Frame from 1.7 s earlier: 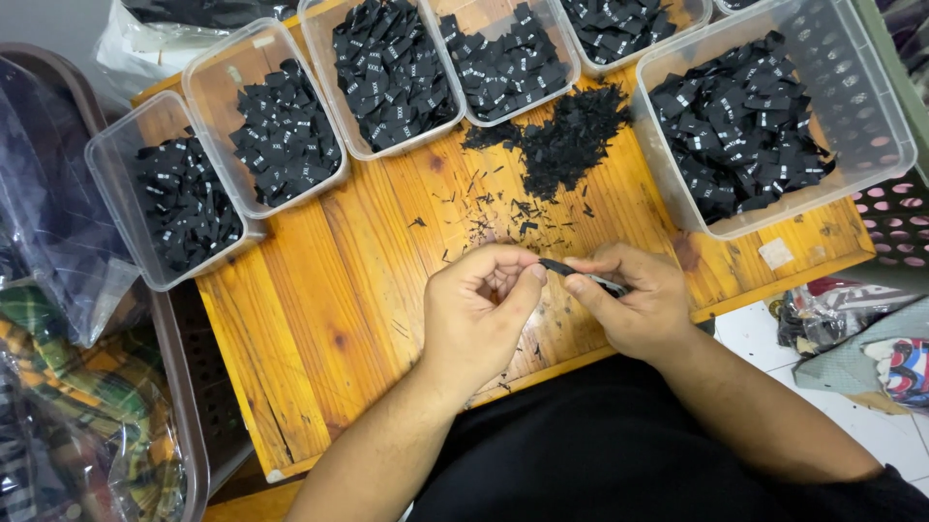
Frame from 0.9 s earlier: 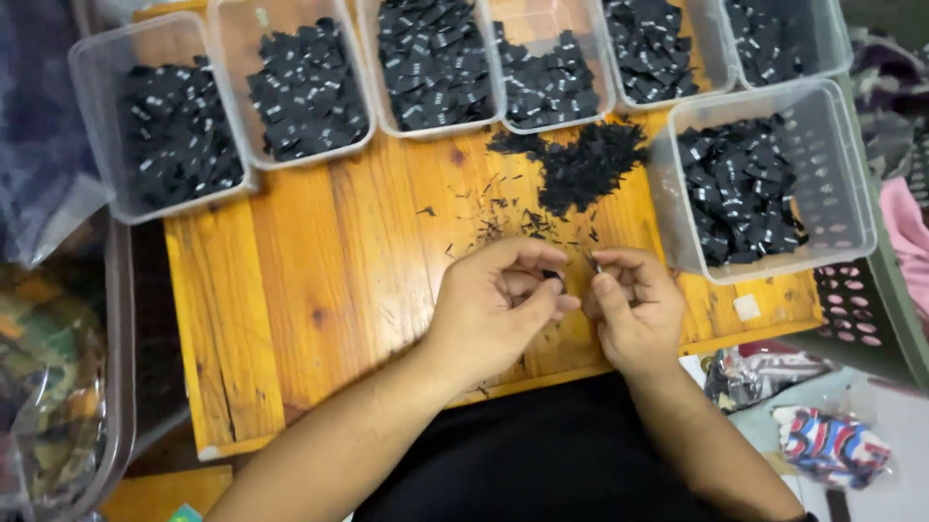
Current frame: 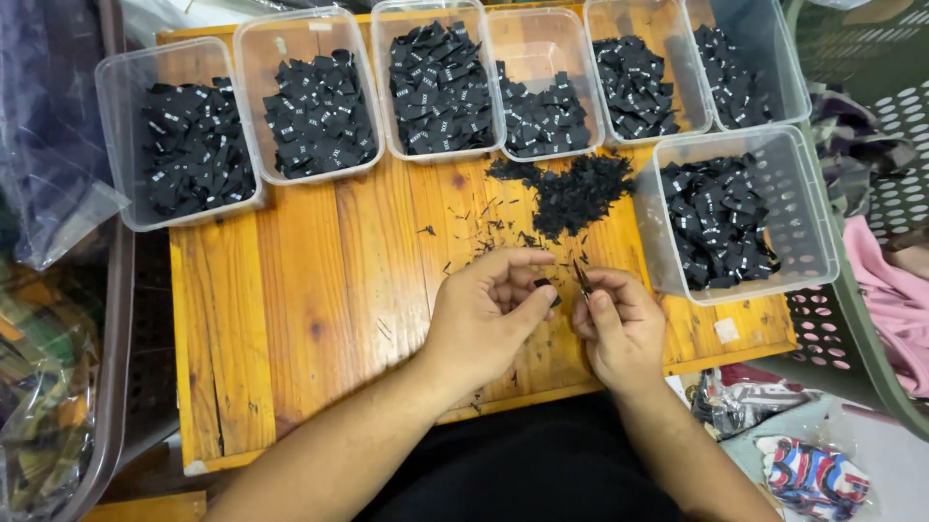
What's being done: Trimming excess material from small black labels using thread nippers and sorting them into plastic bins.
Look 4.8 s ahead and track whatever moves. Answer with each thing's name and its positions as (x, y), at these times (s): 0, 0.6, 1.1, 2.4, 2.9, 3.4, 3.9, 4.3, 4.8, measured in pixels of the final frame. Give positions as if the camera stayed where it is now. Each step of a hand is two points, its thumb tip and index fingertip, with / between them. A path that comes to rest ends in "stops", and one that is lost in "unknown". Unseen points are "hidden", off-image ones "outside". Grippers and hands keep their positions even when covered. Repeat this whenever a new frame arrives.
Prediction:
black thread nippers: (584, 281) (583, 280) (585, 293) (587, 310) (588, 312) (587, 311) (593, 308) (597, 307) (606, 305)
small black label: (547, 290) (548, 287) (553, 276) (564, 285) (565, 287) (564, 289) (562, 284) (550, 261) (551, 266)
left hand: (544, 294)/(551, 261) (546, 290)/(550, 271) (545, 280)/(550, 260) (564, 290)/(563, 268) (561, 293)/(561, 274) (561, 291)/(560, 273) (555, 289)/(560, 278) (529, 277)/(554, 251) (541, 286)/(550, 246)
right hand: (597, 291)/(586, 275) (596, 294)/(583, 276) (595, 302)/(582, 281) (582, 311)/(579, 295) (581, 308)/(580, 294) (579, 308)/(576, 294) (589, 302)/(585, 290) (590, 303)/(591, 281) (597, 301)/(601, 269)

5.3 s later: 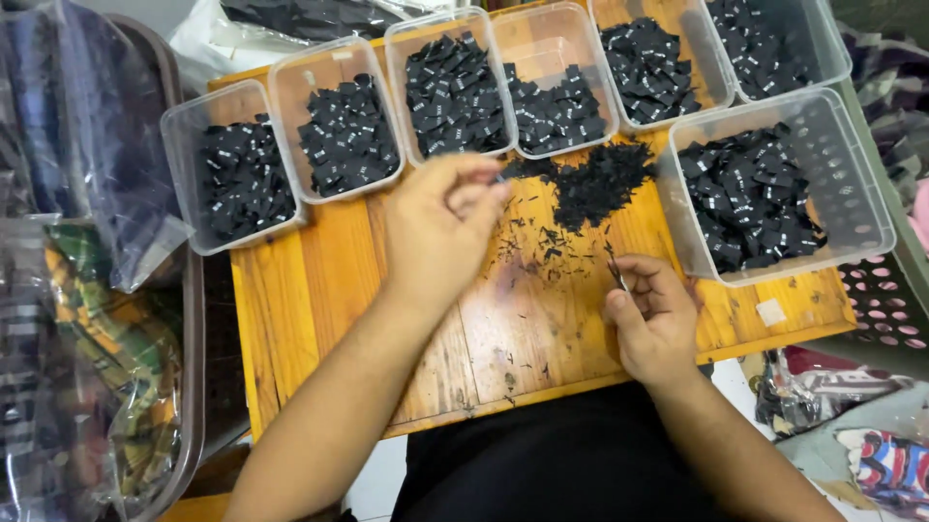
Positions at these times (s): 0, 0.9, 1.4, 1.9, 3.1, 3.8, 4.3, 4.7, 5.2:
black thread nippers: (618, 276) (892, 143) (841, 150) (803, 155) (840, 153) (840, 150) (834, 185) (852, 178) (838, 196)
left hand: (497, 189)/(494, 164) (507, 191)/(529, 176) (538, 219)/(559, 208) (538, 224)/(562, 213) (552, 233)/(579, 236) (560, 242)/(585, 245) (770, 175)/(769, 170) (765, 170)/(760, 166) (774, 188)/(777, 186)
right hand: (616, 288)/(619, 260) (871, 144)/(846, 134) (797, 177)/(787, 144) (807, 168)/(805, 151) (801, 162)/(803, 152) (797, 165)/(803, 160) (795, 190)/(796, 186) (808, 186)/(807, 180) (798, 193)/(797, 186)

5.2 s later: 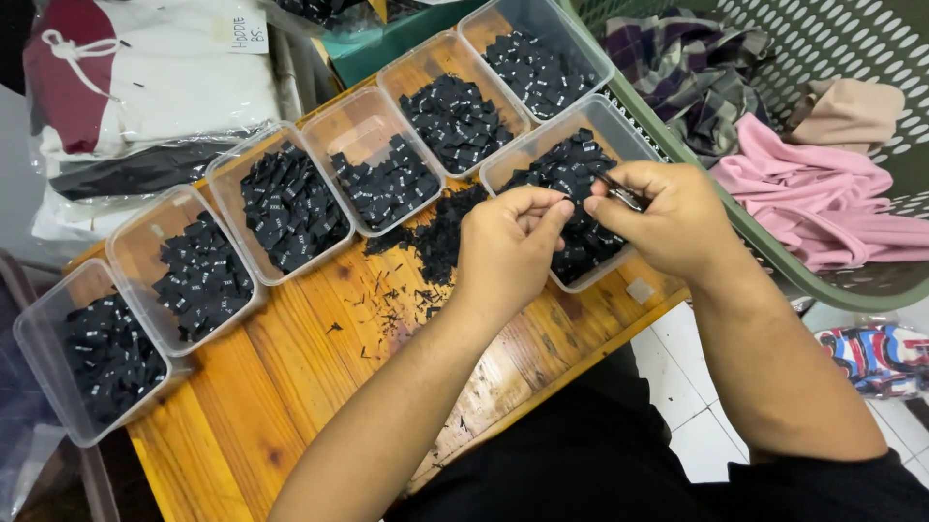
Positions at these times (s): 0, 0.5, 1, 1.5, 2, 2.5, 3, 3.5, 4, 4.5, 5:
black thread nippers: (621, 193) (635, 178) (621, 189) (655, 176) (653, 193) (667, 198) (561, 300) (459, 330) (456, 333) (463, 329) (461, 321)
small black label: hidden hidden hidden (616, 173) (608, 186) (617, 190) (519, 304) (423, 330) (413, 329) (412, 345) (410, 336)
small black label: hidden hidden hidden hidden hidden hidden (462, 305) (397, 354) (412, 334) (412, 348) (405, 338)
left hand: (564, 208)/(569, 202) (543, 207)/(553, 165) (561, 207)/(563, 197) (533, 191)/(562, 189) (546, 203)/(554, 207) (559, 213)/(558, 212) (462, 311)/(464, 303) (395, 365)/(392, 353) (409, 347)/(405, 339) (392, 339)/(396, 334) (394, 342)/(393, 334)
right hand: (592, 200)/(589, 195) (597, 192)/(598, 187) (588, 205)/(585, 198) (618, 183)/(625, 177) (604, 190)/(612, 185) (618, 195)/(624, 195) (521, 313)/(529, 310) (434, 342)/(437, 343) (431, 340)/(431, 340) (431, 346)/(431, 336) (435, 338)/(434, 332)

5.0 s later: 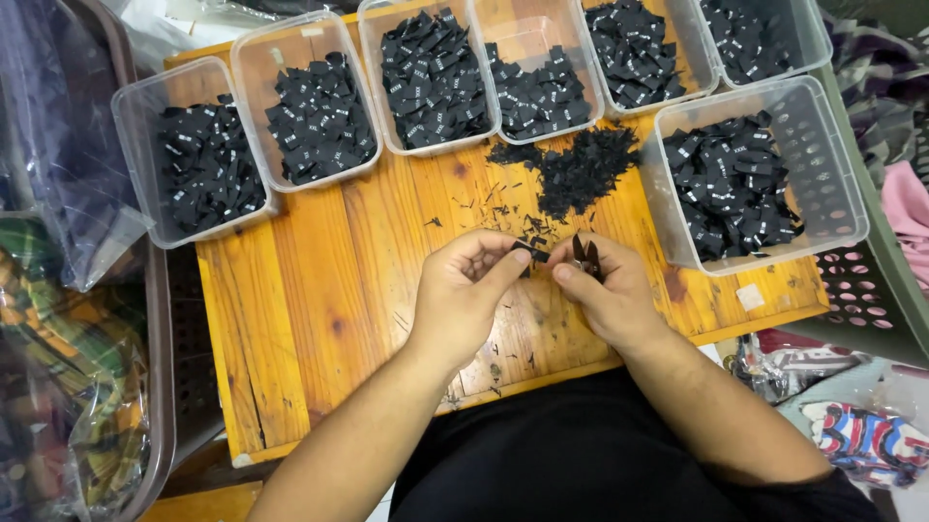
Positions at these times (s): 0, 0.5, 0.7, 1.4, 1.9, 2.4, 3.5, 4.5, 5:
black thread nippers: (586, 258) (580, 271) (592, 261) (582, 258) (557, 270) stops
small black label: (528, 254) (541, 271) (539, 268) (539, 260) (524, 251) (525, 257) stops
left hand: (527, 252)/(527, 244) (546, 276)/(545, 262) (540, 272)/(542, 263) (532, 266)/(536, 258) (519, 256)/(520, 250) (520, 261)/(522, 257) (526, 264)/(525, 259) stops

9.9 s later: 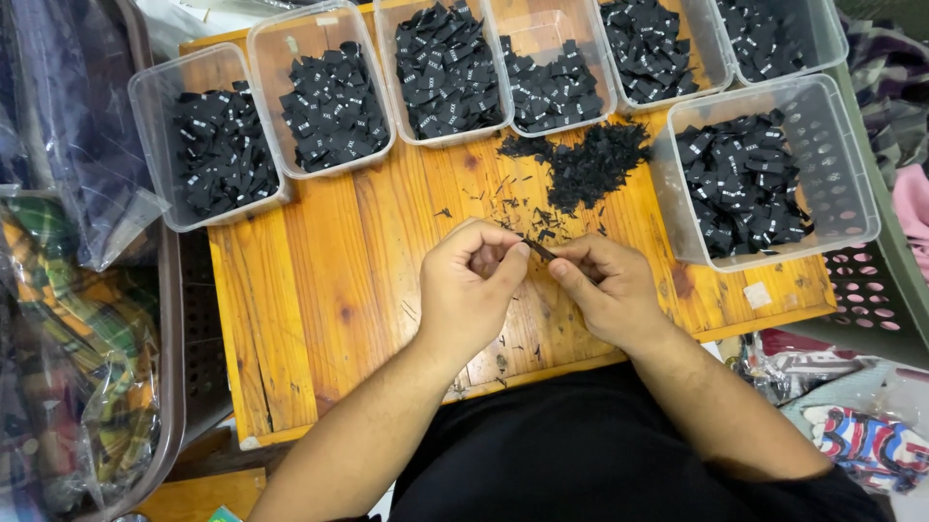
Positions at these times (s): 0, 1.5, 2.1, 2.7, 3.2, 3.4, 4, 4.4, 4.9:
black thread nippers: (557, 261) (558, 262) (558, 263) (559, 262) (567, 256) (562, 260) (596, 247) (614, 245) (626, 229)
small black label: (524, 241) (526, 241) (530, 244) (532, 246) (534, 247) (532, 247) (544, 256) (554, 250) (564, 240)
small black label: (523, 242) (525, 243) (528, 246) (530, 248) (532, 248) (531, 248) (543, 264) (548, 268) (553, 266)
left hand: (525, 248)/(526, 248) (525, 250)/(526, 249) (529, 252)/(530, 249) (531, 254)/(532, 250) (531, 254)/(532, 254) (530, 254)/(531, 254) (537, 252)/(541, 242) (543, 257)/(548, 247) (564, 274)/(554, 257)
right hand: (555, 257)/(550, 256) (556, 258)/(549, 259) (558, 256)/(550, 254) (559, 257)/(549, 257) (568, 252)/(555, 250) (564, 254)/(553, 250) (553, 266)/(558, 244) (563, 247)/(565, 235) (584, 235)/(580, 234)

